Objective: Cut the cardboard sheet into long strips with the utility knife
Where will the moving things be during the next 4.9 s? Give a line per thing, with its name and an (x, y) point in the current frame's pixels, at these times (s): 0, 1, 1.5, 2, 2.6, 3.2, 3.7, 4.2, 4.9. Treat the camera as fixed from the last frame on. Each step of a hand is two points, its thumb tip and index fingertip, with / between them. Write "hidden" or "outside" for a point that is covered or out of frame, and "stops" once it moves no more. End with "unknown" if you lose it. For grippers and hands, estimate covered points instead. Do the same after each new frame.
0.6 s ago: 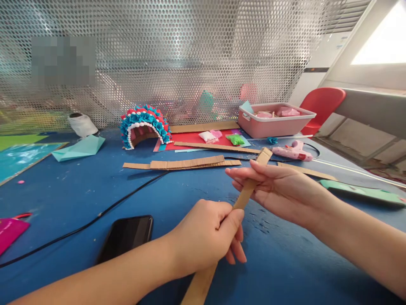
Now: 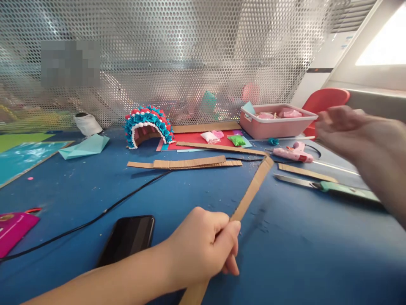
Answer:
long brown cardboard strip: (239, 214) (224, 201) (233, 193) (282, 154) (250, 152) (256, 149) (248, 191) (266, 161) (227, 207)
left hand: (241, 221)/(233, 252) (215, 175)/(227, 176) (227, 199)/(234, 178) (194, 169)/(202, 167) (225, 189)/(220, 181) (243, 203)/(245, 217) (247, 225)/(242, 249) (266, 264)/(236, 256) (236, 205)/(227, 241)
right hand: (317, 118)/(328, 115) (259, 168)/(250, 155) (237, 199)/(231, 208) (287, 144)/(273, 156) (274, 158)/(265, 168) (256, 190)/(224, 182) (253, 169)/(243, 180) (266, 158)/(266, 169) unknown

